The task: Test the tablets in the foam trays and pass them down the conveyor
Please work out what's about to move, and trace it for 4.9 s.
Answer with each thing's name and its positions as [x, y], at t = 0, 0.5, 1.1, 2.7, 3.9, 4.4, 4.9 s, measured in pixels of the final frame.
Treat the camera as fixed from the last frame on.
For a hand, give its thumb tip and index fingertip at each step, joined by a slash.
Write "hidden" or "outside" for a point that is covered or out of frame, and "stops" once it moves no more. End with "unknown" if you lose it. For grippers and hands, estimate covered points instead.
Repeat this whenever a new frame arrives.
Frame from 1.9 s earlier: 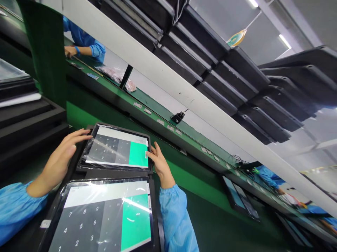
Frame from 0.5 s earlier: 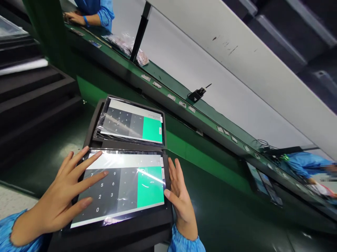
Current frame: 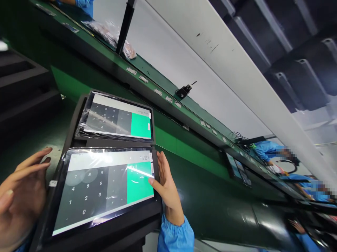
right hand: [149, 177]/[161, 153] [151, 174]/[163, 151] [139, 183]/[133, 168] [148, 183]/[162, 155] [125, 187]/[116, 168] [150, 176]/[160, 153] [150, 177]/[160, 153]

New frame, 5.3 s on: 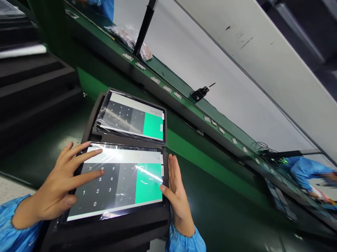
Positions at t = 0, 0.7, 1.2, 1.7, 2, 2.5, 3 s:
right hand: [161, 182]/[174, 158] [159, 181]/[174, 158] [159, 192]/[158, 179] [144, 215]/[143, 208] [133, 222]/[133, 214] [120, 222]/[120, 209] [78, 235]/[92, 210]

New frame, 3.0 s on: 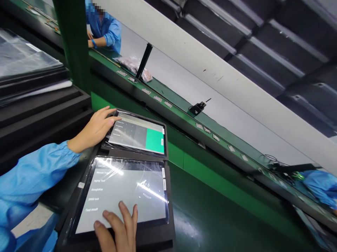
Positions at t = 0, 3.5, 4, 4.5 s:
black foam tray with two tablets: [129, 162] [225, 191] [224, 182] [222, 173]
black foam tray with one tablet: hidden [199, 193] [199, 193] [145, 190]
left hand: [112, 121]/[121, 118] [195, 166]/[190, 168] unknown

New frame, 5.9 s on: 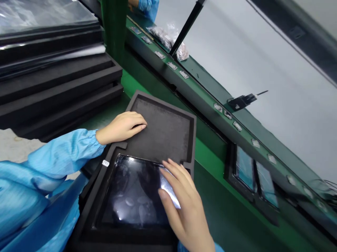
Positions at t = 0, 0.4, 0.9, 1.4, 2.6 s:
right hand: [159, 189]/[156, 169] [169, 226]/[165, 211] [165, 244]/[163, 227] [144, 241]/[142, 234] [175, 224]/[182, 207]

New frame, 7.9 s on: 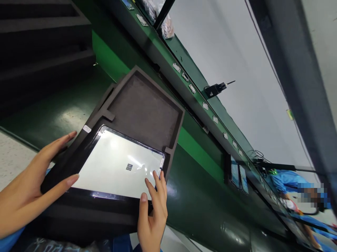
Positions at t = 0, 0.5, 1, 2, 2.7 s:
black foam tray with one tablet: [129, 143] [129, 143] [121, 152] [122, 154] [118, 154]
right hand: [144, 194]/[146, 179] [162, 180]/[173, 170] [135, 152]/[138, 128] [132, 138]/[134, 127] [134, 184]/[122, 177]

